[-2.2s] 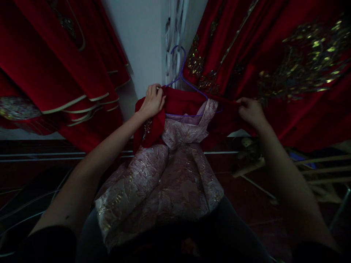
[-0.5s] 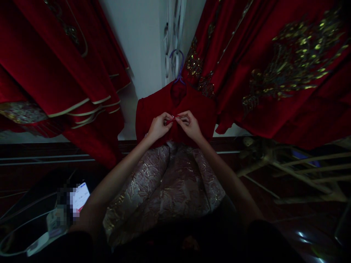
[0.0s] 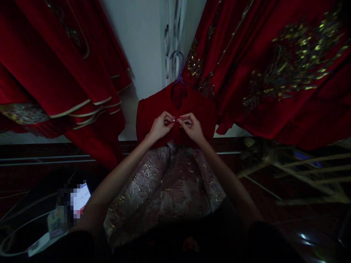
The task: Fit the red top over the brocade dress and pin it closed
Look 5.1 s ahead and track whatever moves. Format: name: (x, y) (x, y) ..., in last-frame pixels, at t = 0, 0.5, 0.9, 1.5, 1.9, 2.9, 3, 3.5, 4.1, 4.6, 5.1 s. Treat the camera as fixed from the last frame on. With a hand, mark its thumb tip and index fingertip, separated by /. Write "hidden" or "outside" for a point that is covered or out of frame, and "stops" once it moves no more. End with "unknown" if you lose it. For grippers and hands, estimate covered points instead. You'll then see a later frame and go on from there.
left hand: (173, 124)/(172, 119) (175, 123)/(176, 123) (177, 124)/(177, 123) (181, 124)/(183, 123) (182, 123)/(183, 121) (171, 138)/(178, 125) (165, 129)/(176, 128) (165, 134)/(164, 135) (162, 131)/(161, 128) (160, 134)/(160, 127) (161, 129)/(160, 126)
right hand: (180, 121)/(182, 118) (181, 121)/(180, 120) (181, 122)/(179, 118) (180, 120)/(182, 114) (180, 139)/(186, 121) (191, 141)/(183, 126) (187, 145)/(176, 134) (176, 142)/(172, 136) (171, 147)/(175, 141) (166, 132)/(166, 130) (164, 128)/(162, 126)

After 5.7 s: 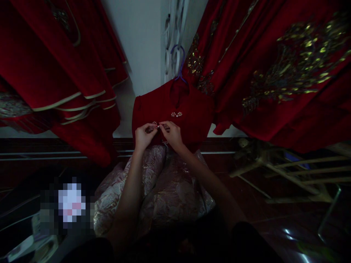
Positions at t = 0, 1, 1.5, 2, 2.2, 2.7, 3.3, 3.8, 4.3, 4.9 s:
left hand: (158, 129)/(157, 127) (151, 141)/(154, 138) (154, 141)/(154, 139) (154, 142)/(156, 140) (153, 143)/(156, 141) (155, 144)/(156, 141) (153, 139)/(154, 137) (154, 140)/(155, 138) (154, 140)/(155, 140) (151, 143)/(153, 139)
right hand: (161, 126)/(159, 124) (169, 148)/(168, 143) (168, 146)/(169, 146) (166, 145)/(168, 145) (163, 146)/(166, 145) (163, 140)/(167, 139) (157, 138)/(160, 137) (156, 138)/(159, 138) (156, 139)/(159, 138) (166, 148)/(166, 143)

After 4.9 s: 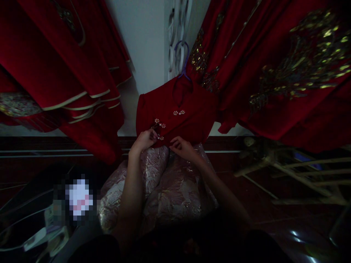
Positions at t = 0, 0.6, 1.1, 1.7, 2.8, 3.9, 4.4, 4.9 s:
red top with jeweled clasps: (176, 114) (176, 114) (176, 115) (176, 114) (175, 114) (180, 117) (179, 118) (177, 101)
left hand: (155, 141)/(157, 138) (160, 141)/(158, 138) (160, 141)/(158, 138) (157, 138)/(160, 135) (160, 125)/(161, 124) (185, 113)/(183, 114) (175, 113)/(171, 112) (160, 103)/(157, 102)
right hand: (170, 147)/(170, 141) (166, 147)/(163, 139) (165, 150)/(162, 140) (165, 148)/(162, 140) (173, 147)/(173, 143) (182, 151)/(185, 150) (178, 102)/(178, 97) (211, 99)/(208, 96)

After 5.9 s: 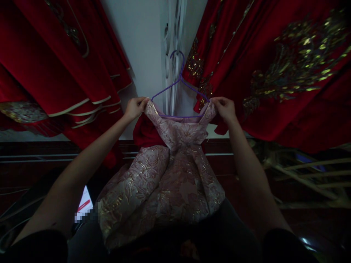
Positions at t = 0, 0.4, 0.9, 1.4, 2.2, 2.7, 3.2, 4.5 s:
left hand: (148, 99)/(148, 104) (145, 117)/(144, 121) (182, 124)/(180, 124) (171, 132)/(166, 130) (190, 128)/(186, 130) (142, 114)/(142, 117) (136, 113)/(137, 115) (145, 111)/(146, 112)
right hand: (214, 99)/(212, 99) (205, 124)/(204, 125) (205, 125)/(203, 126) (229, 118)/(227, 119) (207, 94)/(205, 98) (210, 93)/(208, 96) stops

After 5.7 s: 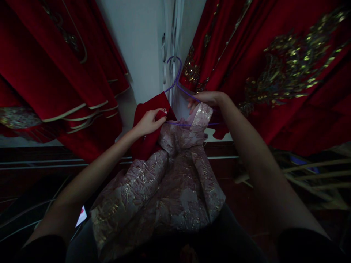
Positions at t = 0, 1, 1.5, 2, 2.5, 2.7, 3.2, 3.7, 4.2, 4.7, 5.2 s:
red top with jeweled clasps: (150, 124) (163, 112) (166, 113) (170, 115) (166, 122) (167, 121) (170, 122) stops
left hand: (166, 117)/(166, 119) (159, 111)/(158, 110) (161, 115)/(160, 112) (164, 115)/(162, 114) (171, 136)/(175, 133) (173, 132)/(172, 133) (173, 130)/(169, 126) (173, 128)/(171, 121) (173, 129)/(173, 123) (174, 126)/(175, 125) (176, 126)/(176, 125)
right hand: (187, 98)/(192, 101) (194, 95)/(196, 91) (224, 114)/(226, 105) (183, 118)/(185, 114) (183, 125)/(186, 121) (180, 127)/(183, 121) (175, 130)/(178, 123) (177, 123)/(179, 120) (179, 122)/(180, 120) (179, 121)/(177, 119) (179, 124)/(178, 117)

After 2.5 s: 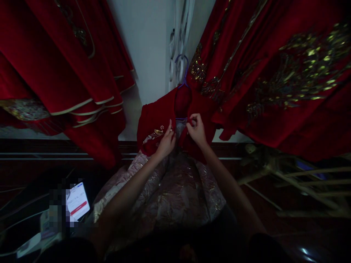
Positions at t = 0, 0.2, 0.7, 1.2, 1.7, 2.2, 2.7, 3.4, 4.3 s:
left hand: (176, 134)/(179, 132) (177, 131)/(177, 132) (178, 129)/(174, 125) (178, 127)/(176, 120) (178, 128)/(178, 121) (179, 125)/(180, 124) (181, 124)/(182, 123) (183, 124)/(184, 123) (177, 132)/(184, 136)
right hand: (188, 124)/(192, 120) (185, 126)/(189, 121) (180, 128)/(184, 121) (183, 121)/(185, 118) (185, 121)/(186, 119) (184, 120)/(183, 118) (184, 123)/(184, 116) (185, 123)/(184, 113) (191, 142)/(186, 140)

